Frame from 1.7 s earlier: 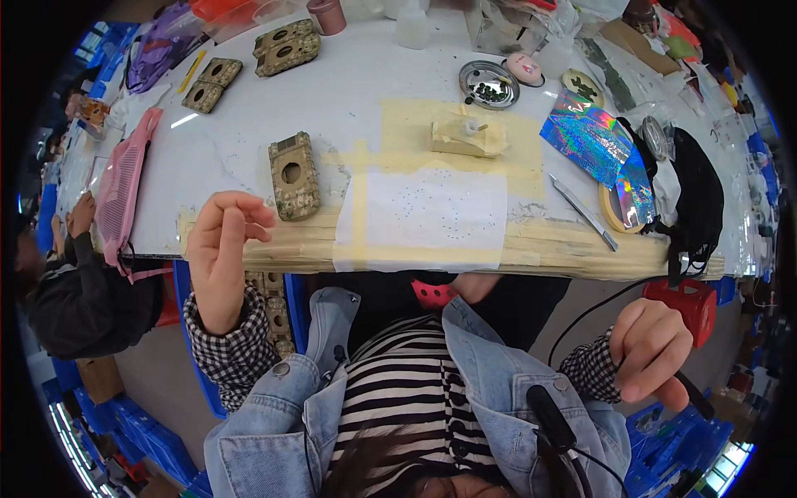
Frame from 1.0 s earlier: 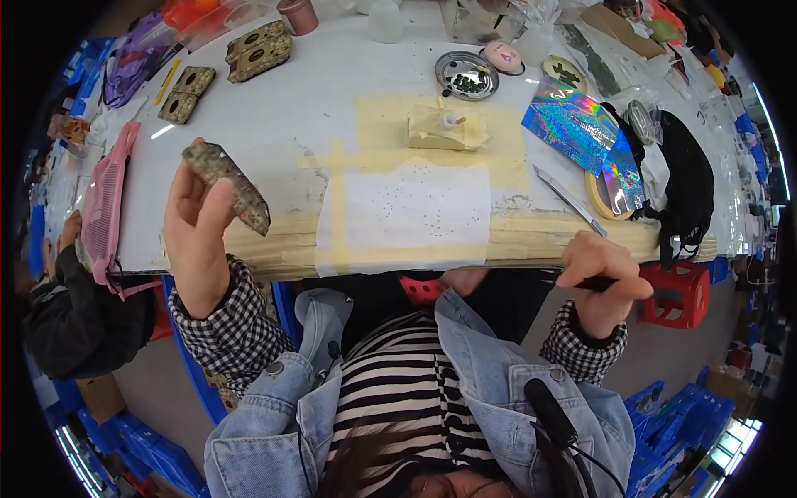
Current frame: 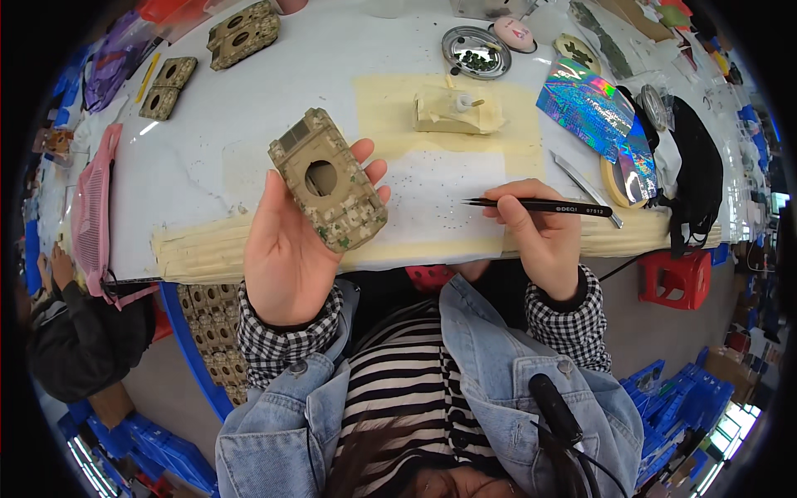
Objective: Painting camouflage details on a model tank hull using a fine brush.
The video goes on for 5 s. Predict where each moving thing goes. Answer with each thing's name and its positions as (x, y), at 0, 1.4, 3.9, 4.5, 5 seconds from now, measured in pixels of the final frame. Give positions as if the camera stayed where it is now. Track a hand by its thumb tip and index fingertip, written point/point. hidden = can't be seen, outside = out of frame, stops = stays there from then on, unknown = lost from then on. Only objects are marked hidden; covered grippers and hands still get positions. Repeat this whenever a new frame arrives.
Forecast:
camouflage model tank hull: (327, 182) (329, 181) (330, 184) (328, 183) (379, 184)
black tweezers: (539, 205) (529, 208) (528, 190) (531, 191) (582, 235)
left hand: (268, 172)/(324, 132) (266, 174)/(335, 141) (269, 178)/(335, 146) (266, 177)/(333, 147) (305, 165)/(395, 153)
right hand: (500, 203)/(493, 193) (490, 209)/(482, 201) (488, 194)/(481, 196) (492, 191)/(484, 197) (528, 231)/(515, 206)

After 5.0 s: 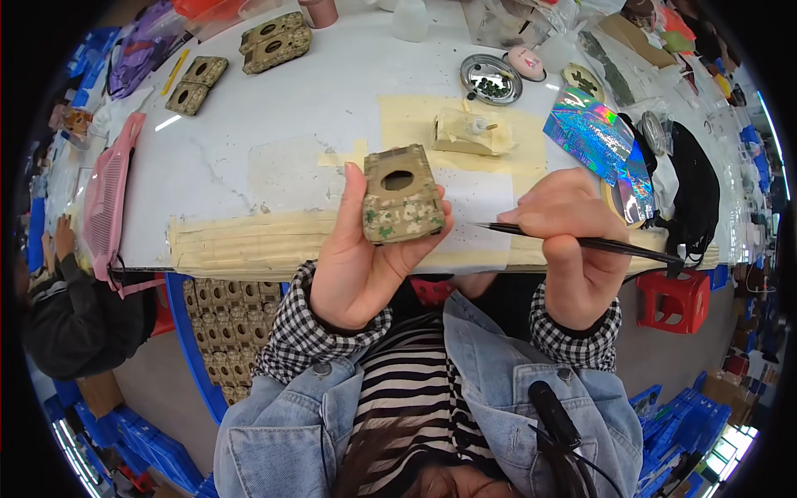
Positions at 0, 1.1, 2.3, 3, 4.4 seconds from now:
camouflage model tank hull: (402, 194) (426, 210) hidden (425, 210) (426, 211)
black tweezers: (579, 242) (549, 234) (544, 225) stops
left hand: (336, 171)/(419, 167) (367, 175)/(442, 181) unknown
right hand: (534, 237)/(523, 217) (476, 238)/(471, 219) (479, 232)/(471, 209) (477, 231)/(467, 211) (475, 235)/(468, 216)

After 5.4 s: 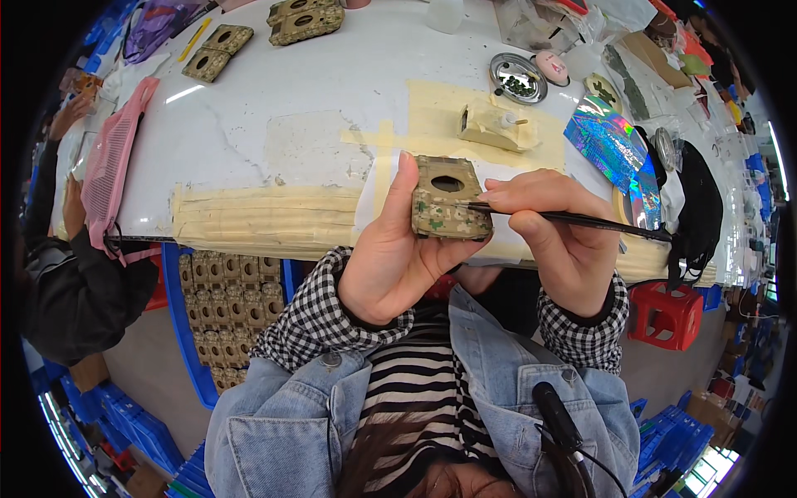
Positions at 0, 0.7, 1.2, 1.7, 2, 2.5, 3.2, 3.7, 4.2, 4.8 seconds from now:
camouflage model tank hull: (451, 197) (444, 194) (443, 192) (437, 189) (438, 189) (443, 194) (442, 196) (414, 189) (402, 179) (423, 177)
black tweezers: hidden (574, 204) (595, 206) (557, 160) (565, 163) (564, 212) (557, 210) (558, 147) (564, 208) (562, 187)
thin applicator needle with yellowish grip: (519, 122) (519, 122) (519, 122) (520, 121) (523, 122) (504, 191) (498, 193) (524, 105) (518, 120) (518, 120)
left hand: (393, 158)/(469, 173) (386, 156)/(466, 168) (383, 152)/(464, 167) (380, 151)/(458, 165) (380, 151)/(458, 165) (386, 155)/(466, 173) (384, 155)/(465, 173) (353, 155)/(431, 165) (336, 144)/(426, 147) (362, 140)/(447, 150)

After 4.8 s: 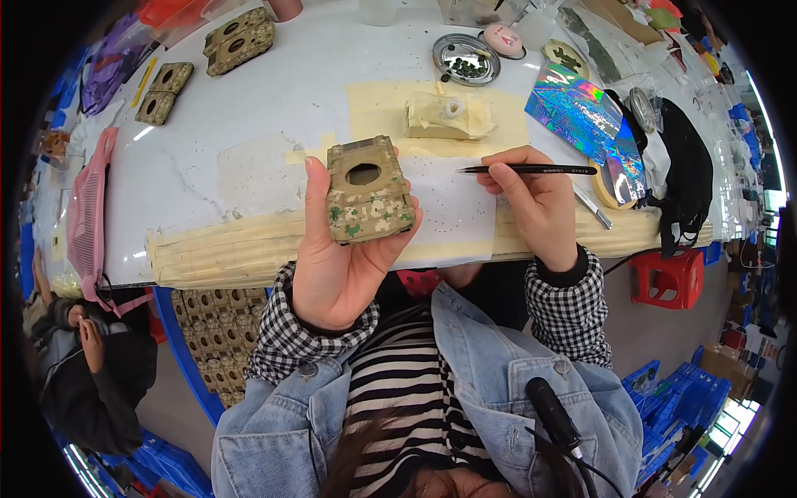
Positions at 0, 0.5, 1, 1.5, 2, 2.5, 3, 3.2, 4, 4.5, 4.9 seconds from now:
camouflage model tank hull: (369, 189) (368, 190) (368, 191) hidden hidden hidden (376, 192) (386, 190) (394, 199) stops
black tweezers: (529, 169) (528, 166) (528, 166) (528, 165) (527, 164) (528, 165) (557, 179) (557, 209) (539, 245) (538, 252) (537, 253)

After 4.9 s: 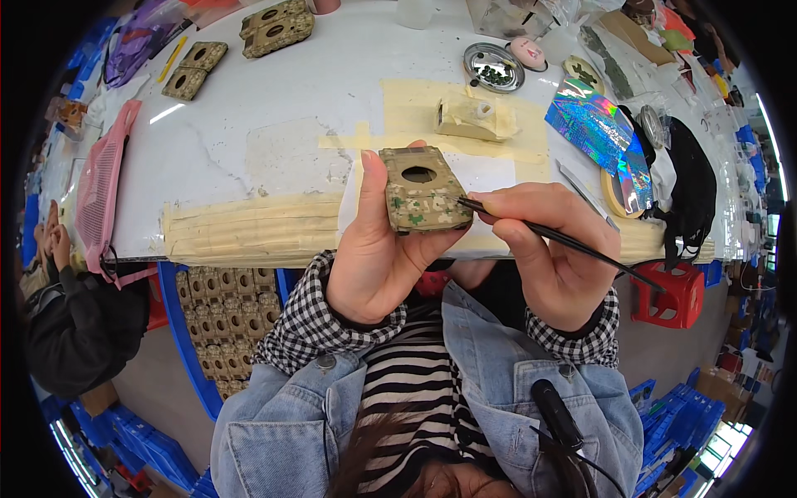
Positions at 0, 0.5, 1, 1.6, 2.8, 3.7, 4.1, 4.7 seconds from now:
camouflage model tank hull: (425, 188) (425, 189) (426, 190) (414, 187) (418, 192) (419, 198) (402, 195) (346, 178)
black tweezers: (560, 238) (564, 229) (563, 219) (548, 146) (548, 177) (539, 185) (568, 139) (559, 186)
thin applicator needle with yellowish grip: (493, 111) (493, 111) (493, 111) (493, 111) (486, 155) (480, 172) (513, 104) (494, 112)
right hand: (488, 228)/(496, 202) (497, 221)/(501, 197) (501, 211)/(503, 191) (517, 121)/(524, 105) (506, 153)/(499, 151) (494, 161)/(485, 158) (533, 100)/(537, 97) (532, 164)/(553, 131)

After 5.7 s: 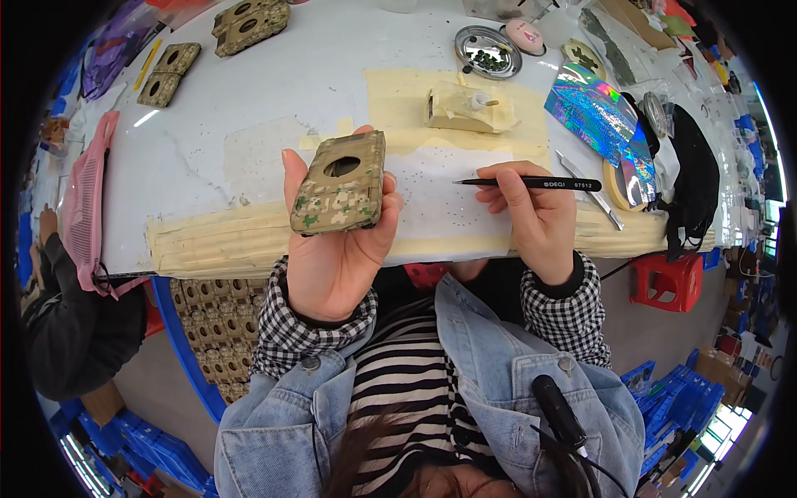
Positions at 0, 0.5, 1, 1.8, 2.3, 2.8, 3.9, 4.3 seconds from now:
camouflage model tank hull: (340, 182) (341, 183) (344, 186) (373, 195) (404, 215) stops
black tweezers: (529, 183) (530, 183) (529, 183) (569, 171) (585, 200) (575, 197) (568, 201) hidden
left hand: (283, 158)/(371, 130) (281, 161)/(368, 131) (286, 161)/(373, 133) (316, 158)/(407, 147) (360, 159)/(455, 194) (366, 157)/(452, 188) stops
right hand: (501, 174)/(485, 174) (501, 174)/(485, 175) (503, 174)/(484, 175) (551, 159)/(517, 156) (536, 230)/(481, 214) (502, 232)/(468, 213) (487, 227)/(468, 216) unknown

